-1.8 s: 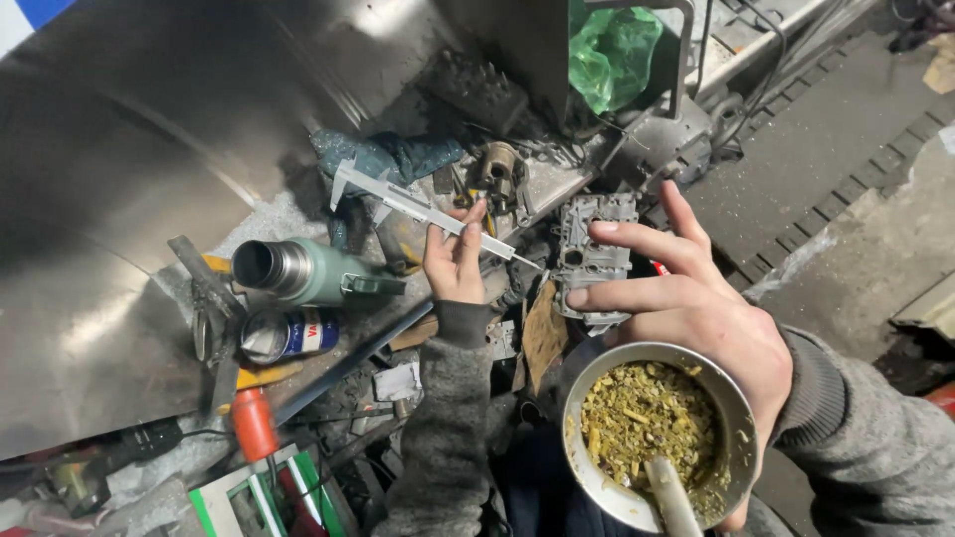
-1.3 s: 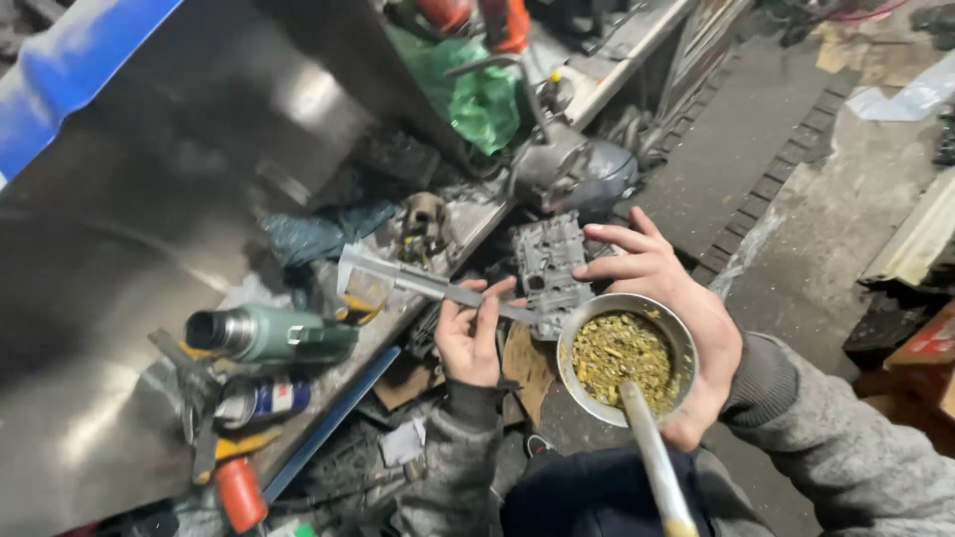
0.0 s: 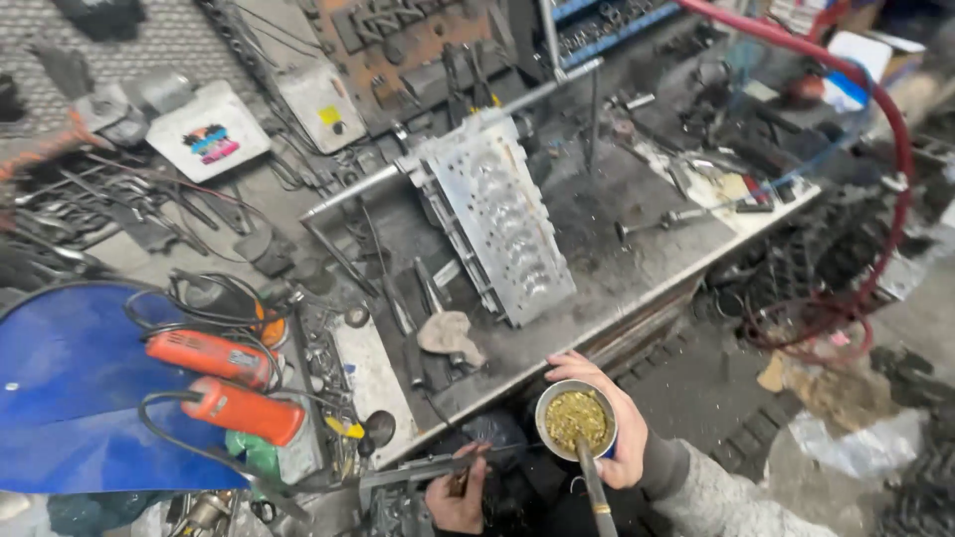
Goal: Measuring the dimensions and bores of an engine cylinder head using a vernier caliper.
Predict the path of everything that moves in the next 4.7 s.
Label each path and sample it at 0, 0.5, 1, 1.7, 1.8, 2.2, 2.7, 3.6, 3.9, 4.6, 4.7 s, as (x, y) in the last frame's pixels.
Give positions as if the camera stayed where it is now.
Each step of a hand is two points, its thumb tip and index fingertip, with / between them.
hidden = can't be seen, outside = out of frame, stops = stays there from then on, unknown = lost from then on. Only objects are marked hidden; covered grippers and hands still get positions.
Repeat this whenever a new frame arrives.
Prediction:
silver vernier caliper: (430, 470) (485, 352) (571, 354) (552, 345) (558, 349) (592, 327) (576, 334) (590, 330) (575, 344) (506, 348) (506, 340)
blue metal mate cup with straw: (576, 421) (598, 256) (661, 208) (779, 202) (771, 202) (780, 164) (747, 183) (654, 193) (655, 199) (618, 232) (621, 227)
left hand: (477, 457)/(473, 443) (524, 359)/(511, 350) (581, 342)/(572, 334) (558, 344)/(543, 335) (562, 343)/(550, 334) (597, 318)/(583, 312) (586, 325)/(574, 319) (574, 329)/(573, 317) (563, 343)/(559, 332) (486, 348)/(496, 333) (482, 338)/(493, 323)
right hand: (594, 464)/(561, 382) (634, 283)/(580, 237) (695, 216)/(623, 194) (820, 202)/(709, 175) (776, 206)/(705, 178) (756, 175)/(713, 134) (695, 181)/(684, 176) (693, 201)/(614, 181) (694, 207)/(615, 194) (648, 258)/(587, 214) (648, 252)/(591, 209)

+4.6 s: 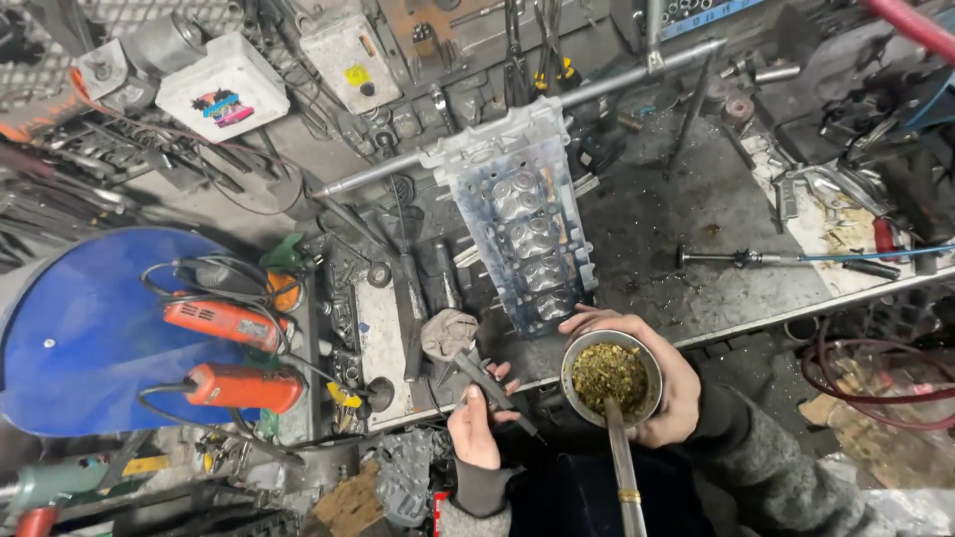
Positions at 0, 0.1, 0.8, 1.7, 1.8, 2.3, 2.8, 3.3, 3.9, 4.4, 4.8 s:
silver vernier caliper: (492, 392) (494, 385) (562, 336) (527, 345) (516, 346) (543, 371) (574, 353) (605, 334) (636, 273) (630, 246) (612, 222)
blue metal mate cup with straw: (610, 379) (617, 373) (661, 270) (661, 268) (643, 275) (600, 341) (629, 301) (745, 269) (734, 230) (733, 239) (747, 224)
left hand: (470, 391)/(490, 369) (469, 382)/(488, 359) (566, 343)/(567, 314) (525, 355)/(529, 335) (513, 354)/(519, 334) (535, 374)/(547, 343) (547, 356)/(558, 326) (601, 348)/(607, 319) (642, 278)/(639, 264) (622, 237)/(621, 223) (595, 221)/(598, 194)
right hand: (628, 434)/(588, 336) (631, 425)/(596, 328) (694, 301)/(628, 236) (698, 298)/(636, 239) (679, 307)/(619, 241) (647, 363)/(574, 279) (583, 245)/(595, 239) (720, 221)/(696, 210) (738, 249)/(748, 206) (751, 255)/(762, 216) (642, 248)/(631, 260)

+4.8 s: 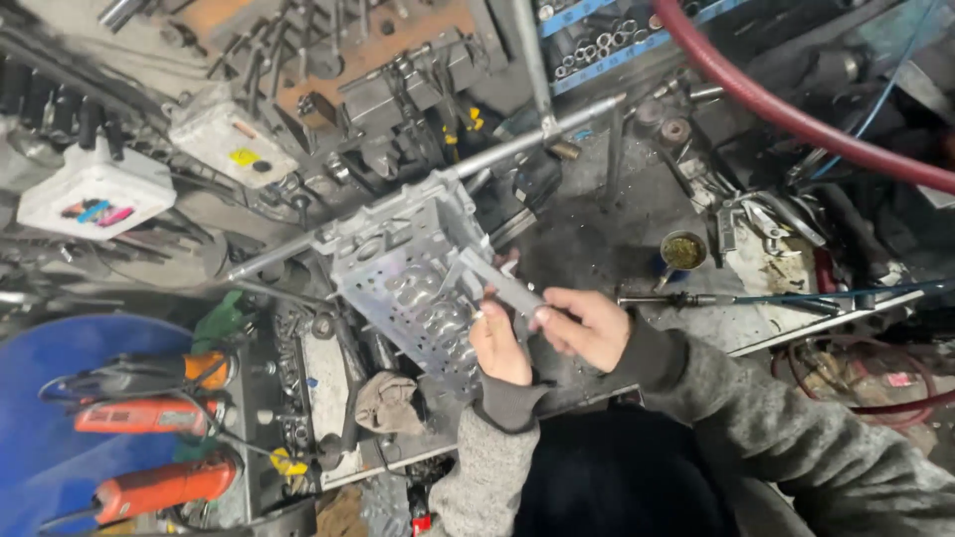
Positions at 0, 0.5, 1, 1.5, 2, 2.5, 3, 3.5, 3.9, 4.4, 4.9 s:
silver vernier caliper: (510, 289) (475, 324) (446, 351) (441, 344) (448, 341) (522, 192) (515, 191) (545, 318) (516, 432) (648, 299) (571, 268)
aluminium engine cylinder head: (410, 283) (410, 283) (410, 283) (410, 283) (410, 283) (431, 284) (427, 298) (432, 351) (420, 352) (434, 354) (430, 377)
left hand: (481, 302)/(496, 259) (422, 348)/(432, 318) (395, 377)/(410, 352) (385, 373)/(404, 342) (392, 373)/(413, 344) (420, 201)/(396, 177) (448, 268)/(415, 236) (410, 388)/(410, 331) (356, 368)/(329, 308) (391, 304)/(348, 303) (371, 298)/(331, 297)
right hand: (545, 314)/(538, 321) (492, 336)/(536, 326) (474, 365)/(491, 346) (469, 359)/(488, 341) (478, 355)/(501, 335) (500, 208)/(501, 208) (498, 205)/(492, 214) (523, 323)/(519, 319) (498, 448)/(488, 420) (644, 289)/(604, 288) (564, 255)/(550, 270)

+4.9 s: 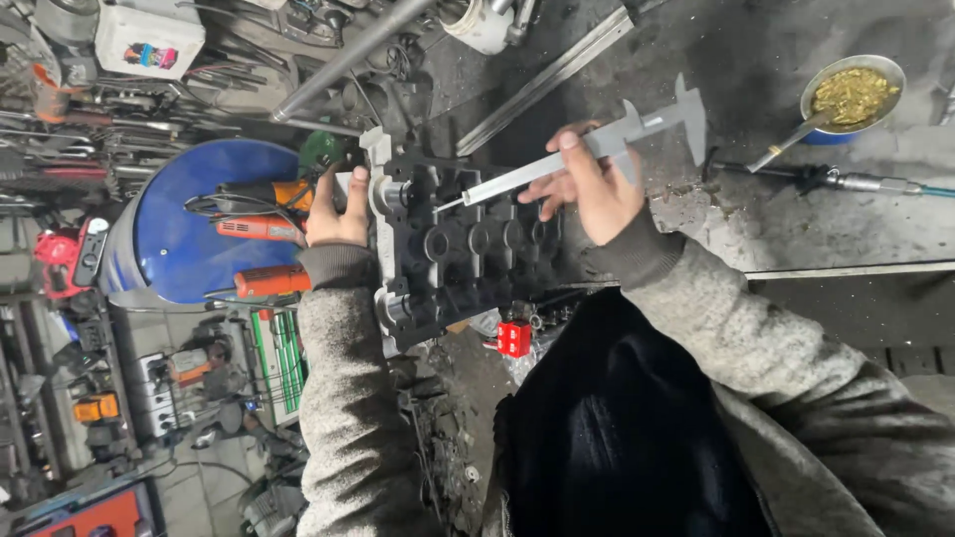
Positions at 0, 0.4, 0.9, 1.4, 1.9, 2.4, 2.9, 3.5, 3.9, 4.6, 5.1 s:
silver vernier caliper: (582, 152) (530, 150) (509, 142) (508, 147) (505, 146) (522, 117) (503, 130) (501, 128) (500, 126) (499, 126) (605, 118)
right hand: (571, 135)/(556, 152) (512, 138)/(505, 148) (488, 133)/(486, 144) (483, 139)/(483, 152) (479, 139)/(479, 152) (503, 107)/(497, 122) (478, 119)/(476, 133) (475, 119)/(472, 132) (475, 120)/(471, 129) (475, 120)/(472, 130) (593, 101)/(581, 116)

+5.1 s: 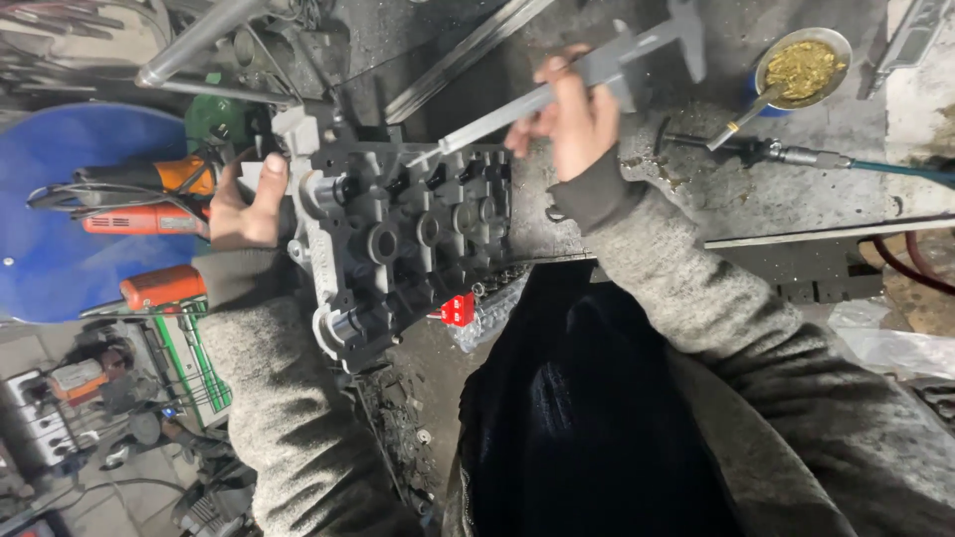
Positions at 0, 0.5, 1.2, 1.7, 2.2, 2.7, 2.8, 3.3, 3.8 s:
silver vernier caliper: (564, 87) (476, 117) (446, 116) (460, 108) (489, 99) (499, 101) (495, 101) stops
aluminium engine cylinder head: (391, 233) (359, 252) (346, 252) (383, 251) (398, 230) (393, 231) (392, 232) (385, 233) (381, 232)
left hand: (274, 165)/(252, 152) (241, 179)/(243, 172) (218, 133)/(223, 126) (273, 146)/(282, 148) (305, 124)/(324, 148) (306, 158)/(312, 144) (307, 156)/(311, 144) (300, 160)/(301, 149) (294, 159)/(304, 158)
right hand: (552, 66)/(537, 83) (457, 108)/(450, 111) (417, 120)/(411, 119) (431, 118)/(428, 121) (466, 90)/(462, 104) (476, 89)/(472, 105) (473, 89)/(470, 104) (465, 87)/(459, 107) (462, 86)/(460, 104)

